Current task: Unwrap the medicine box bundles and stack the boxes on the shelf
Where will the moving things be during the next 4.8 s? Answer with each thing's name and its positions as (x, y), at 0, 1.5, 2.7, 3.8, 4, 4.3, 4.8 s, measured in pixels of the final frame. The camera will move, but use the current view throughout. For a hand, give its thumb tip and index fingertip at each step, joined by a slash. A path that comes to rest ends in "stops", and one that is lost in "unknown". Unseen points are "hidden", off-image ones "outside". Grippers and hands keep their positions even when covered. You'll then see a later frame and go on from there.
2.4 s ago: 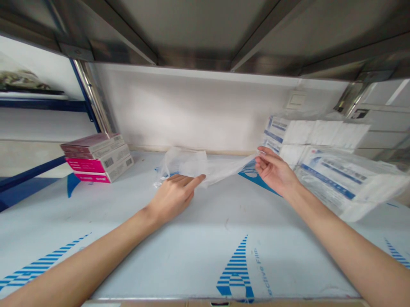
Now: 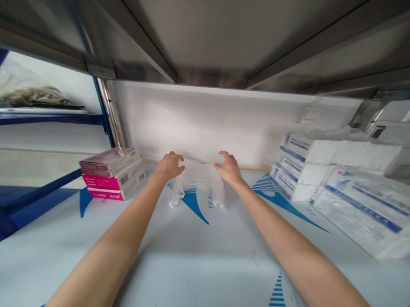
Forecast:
clear plastic bag: (199, 177) (198, 180) (199, 186) (209, 185) stops
bundle of white and blue medicine boxes: (375, 200) (375, 200) (375, 200) (375, 200) (375, 200) (364, 199) (342, 204)
clear plastic bag: (377, 194) (377, 194) (377, 194) (377, 194) (377, 194) (365, 193) (339, 192)
left hand: (184, 166)/(185, 161) (189, 174)/(188, 170) (196, 177)/(193, 169) (252, 183)/(248, 177) (284, 198)/(280, 200) (330, 214)/(324, 208) (288, 214)/(286, 205)
right hand: (215, 164)/(218, 152) (208, 165)/(205, 166) (198, 179)/(201, 168) (253, 183)/(252, 190) (290, 193)/(286, 198) (390, 173)/(375, 168) (376, 204)/(358, 170)

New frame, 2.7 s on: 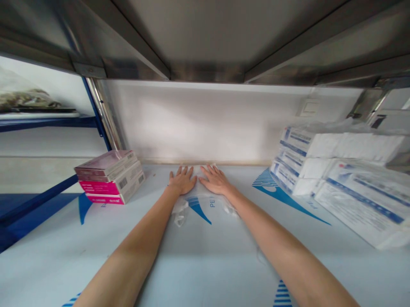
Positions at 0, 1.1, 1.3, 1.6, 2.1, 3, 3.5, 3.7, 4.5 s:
bundle of white and blue medicine boxes: (372, 192) (372, 192) (372, 192) (361, 191) (340, 196) (244, 205) (253, 210) (251, 210) (249, 211)
clear plastic bag: (373, 185) (373, 185) (373, 185) (362, 185) (337, 185) (244, 201) (253, 204) (251, 204) (248, 220)
left hand: (196, 176)/(192, 168) (252, 181)/(249, 175) (285, 195)/(281, 196) (332, 208)/(325, 203) (290, 210)/(287, 201) (217, 193)/(219, 182) (262, 227)/(272, 211) (259, 224)/(263, 208) (243, 223)/(230, 228)
right hand: (198, 178)/(201, 167) (253, 180)/(253, 187) (292, 189)/(287, 195) (392, 166)/(376, 161) (377, 198)/(359, 164) (268, 223)/(252, 191) (270, 206)/(257, 190) (269, 204)/(256, 189) (279, 250)/(271, 231)

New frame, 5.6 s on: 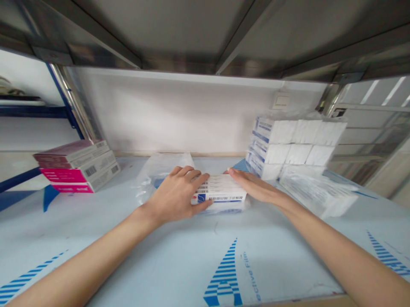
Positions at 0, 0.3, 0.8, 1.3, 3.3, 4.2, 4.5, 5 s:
bundle of white and blue medicine boxes: (219, 193) (215, 192) (223, 194) (233, 175) (96, 173) (110, 174) stops
clear plastic bag: (219, 206) (215, 207) (215, 215) (222, 203) (197, 175) (243, 205) (238, 219) (242, 200)
left hand: (210, 201)/(210, 178) (201, 201)/(193, 179) (206, 213)/(205, 180) (204, 200)/(203, 171) (94, 190)/(94, 194) (205, 203)/(215, 180) (205, 202)/(213, 185) (208, 199)/(209, 185)
right hand: (229, 169)/(223, 181) (223, 184)/(217, 172) (231, 209)/(214, 174) (240, 173)/(236, 147) (94, 165)/(113, 150) (225, 187)/(217, 161) (218, 194)/(207, 174) (223, 177)/(223, 176)

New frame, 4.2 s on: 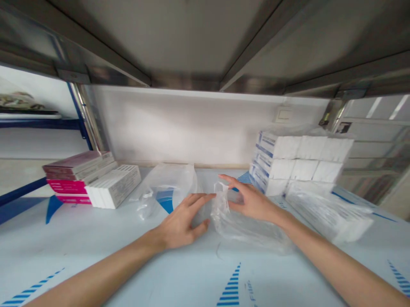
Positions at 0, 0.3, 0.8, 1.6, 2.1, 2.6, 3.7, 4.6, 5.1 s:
clear plastic bag: (247, 224) (242, 240) (246, 220) (241, 217) (226, 218) (210, 203) (206, 191) (215, 192) (213, 200)
left hand: (206, 221)/(217, 196) (207, 220)/(215, 201) (210, 218)/(211, 202) (209, 216)/(207, 210) (191, 201)/(182, 206) (187, 185)/(184, 178) (179, 189)/(184, 188) (178, 190)/(179, 186) (171, 181)/(173, 171)
right hand: (228, 203)/(220, 176) (221, 211)/(209, 190) (226, 193)/(226, 192) (246, 184)/(248, 185) (255, 178)/(254, 181) (236, 182)/(235, 196) (246, 187)/(252, 186) (257, 190)/(264, 191) (267, 195)/(251, 198)

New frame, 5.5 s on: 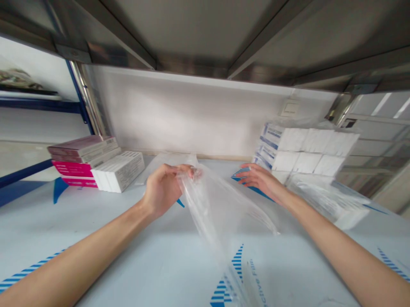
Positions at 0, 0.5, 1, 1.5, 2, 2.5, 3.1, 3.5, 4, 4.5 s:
clear plastic bag: (219, 209) (224, 197) (183, 148) (175, 165) (176, 165) (177, 168) (179, 170) (178, 174) (177, 175) (183, 171)
left hand: (182, 166)/(190, 177) (204, 184)/(195, 161) (171, 129)/(171, 125) (161, 159)/(163, 150) (164, 154)/(162, 150) (163, 158)/(166, 148) (170, 152)/(171, 146) (176, 164)/(176, 157) (175, 165)/(172, 160) (174, 165)/(169, 159)
right hand: (246, 169)/(241, 167) (242, 177)/(240, 158) (204, 143)/(203, 138) (190, 165)/(190, 157) (193, 165)/(192, 156) (193, 159)/(193, 155) (188, 155)/(189, 148) (175, 167)/(180, 158) (175, 168)/(179, 161) (193, 152)/(194, 149)

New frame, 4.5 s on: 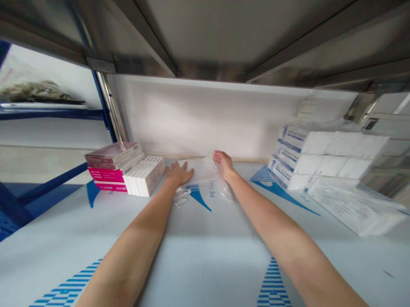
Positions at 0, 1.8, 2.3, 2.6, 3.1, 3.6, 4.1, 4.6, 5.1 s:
clear plastic bag: (202, 175) (197, 182) (202, 182) stops
plastic-wrapped bundle of white medicine boxes: (354, 206) (354, 206) (354, 206) (348, 206) (294, 212) (277, 206) stops
right hand: (211, 156)/(211, 152) (218, 186)/(215, 179) (280, 184)/(274, 189) (345, 196)/(350, 181) (313, 221)/(288, 189) (281, 195)/(267, 179) (281, 193)/(269, 175) (284, 198)/(270, 184) (287, 198)/(276, 191)

